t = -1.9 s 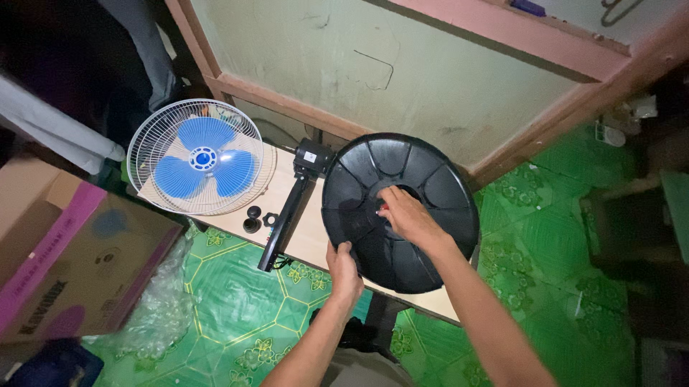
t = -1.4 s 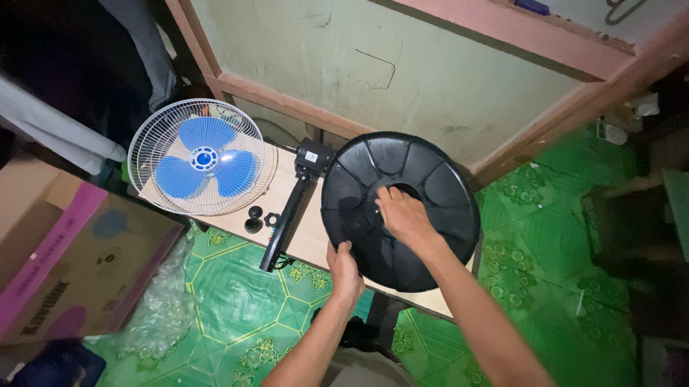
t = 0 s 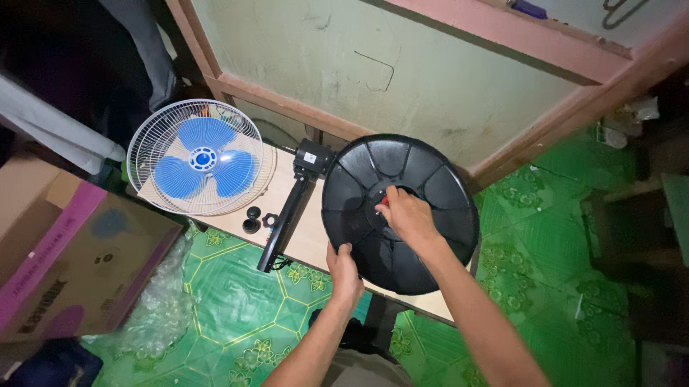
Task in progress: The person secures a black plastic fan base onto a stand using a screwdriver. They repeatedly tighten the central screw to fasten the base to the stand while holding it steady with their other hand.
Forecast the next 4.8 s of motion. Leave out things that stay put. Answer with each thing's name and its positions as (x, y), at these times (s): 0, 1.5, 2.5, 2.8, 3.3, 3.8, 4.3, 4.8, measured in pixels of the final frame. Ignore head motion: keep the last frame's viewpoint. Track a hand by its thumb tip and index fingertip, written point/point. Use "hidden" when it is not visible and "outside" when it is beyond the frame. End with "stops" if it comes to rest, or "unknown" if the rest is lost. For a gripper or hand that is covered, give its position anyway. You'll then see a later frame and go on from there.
right hand: (376, 208)/(391, 201) (382, 205)/(391, 199) (383, 212)/(382, 205) (389, 215)/(384, 207) (383, 206)/(392, 202) (382, 209)/(391, 206) (392, 222)/(383, 209) (384, 214)/(391, 202)

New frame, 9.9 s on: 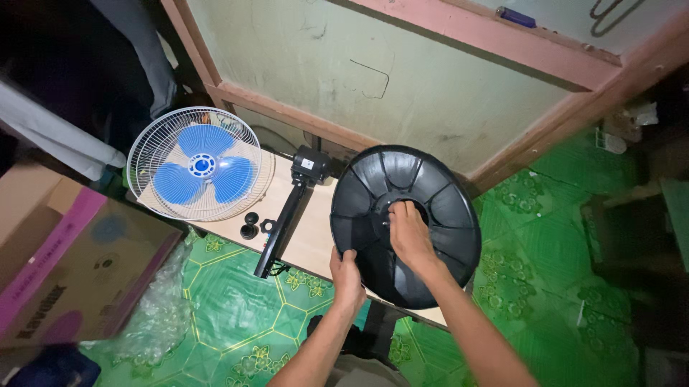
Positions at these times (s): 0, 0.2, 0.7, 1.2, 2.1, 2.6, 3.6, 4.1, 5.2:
right hand: (390, 216)/(392, 209) (387, 218)/(397, 213) (391, 221)/(395, 212) (393, 232)/(388, 212) (389, 216)/(397, 207) (396, 229)/(393, 213) (393, 214)/(393, 203) (397, 218)/(394, 209) (396, 212)/(395, 211)

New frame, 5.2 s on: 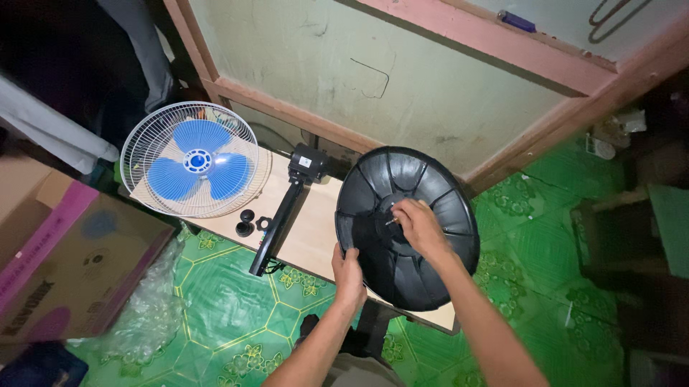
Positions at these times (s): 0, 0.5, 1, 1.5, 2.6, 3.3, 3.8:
right hand: (395, 212)/(395, 211) (394, 218)/(398, 208) (392, 218)/(398, 213) (401, 219)/(398, 208) (398, 221)/(396, 213) (404, 225)/(395, 211) (406, 225)/(400, 209)

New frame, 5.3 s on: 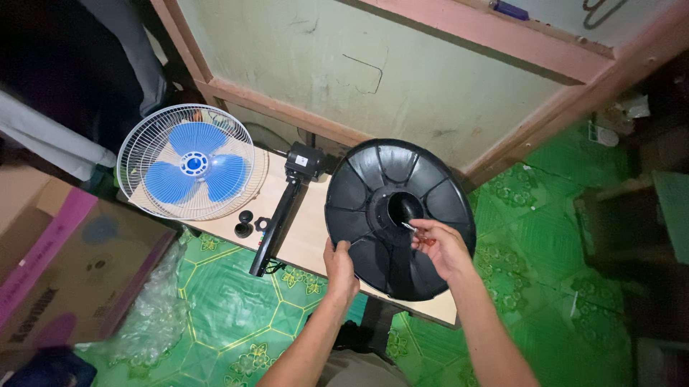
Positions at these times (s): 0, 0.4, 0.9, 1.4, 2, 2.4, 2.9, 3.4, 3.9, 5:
red-handled screwdriver: (420, 231) (430, 237) (442, 244) (444, 249) (438, 255) (436, 253) (432, 253) (430, 253) (463, 263) (382, 287)
right hand: (427, 233)/(414, 223) (423, 237)/(420, 229) (434, 244)/(434, 241) (437, 254)/(436, 246) (430, 255)/(431, 251) (428, 256)/(430, 251) (426, 259)/(432, 256) (425, 260)/(432, 259) (451, 253)/(456, 252) (388, 292)/(382, 282)

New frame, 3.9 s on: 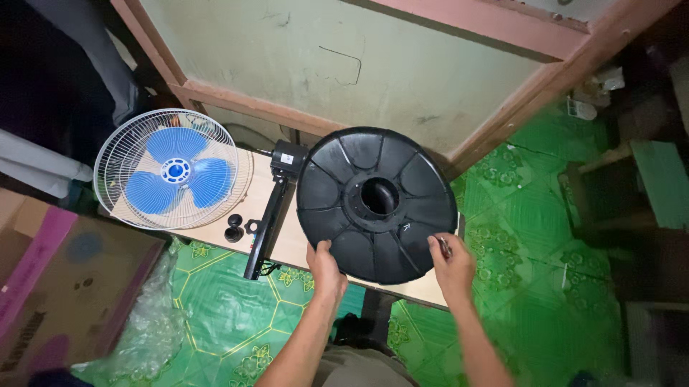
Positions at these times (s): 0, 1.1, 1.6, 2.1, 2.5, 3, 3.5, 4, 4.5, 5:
round black plastic fan base: (377, 204) (378, 201) (380, 200) (377, 204) (375, 209) (377, 214) stops
red-handled screwdriver: (445, 248) (364, 278) (377, 281) (394, 290) (409, 293) (420, 295) (415, 271) (396, 237) (375, 223) (369, 219)
left hand: (328, 242)/(324, 224) (337, 243)/(331, 225) (330, 233)/(329, 219) (315, 218)/(318, 211) (310, 210)/(313, 205) (312, 220)/(319, 214) (321, 245)/(322, 231) (327, 256)/(325, 238) stops
right hand: (432, 240)/(437, 238) (372, 283)/(365, 274) (385, 289)/(378, 281) (402, 295)/(397, 291) (422, 295)/(412, 294) (418, 300)/(422, 293) (414, 274)/(410, 268) (394, 250)/(396, 229) (374, 229)/(370, 211) (369, 229)/(366, 215)

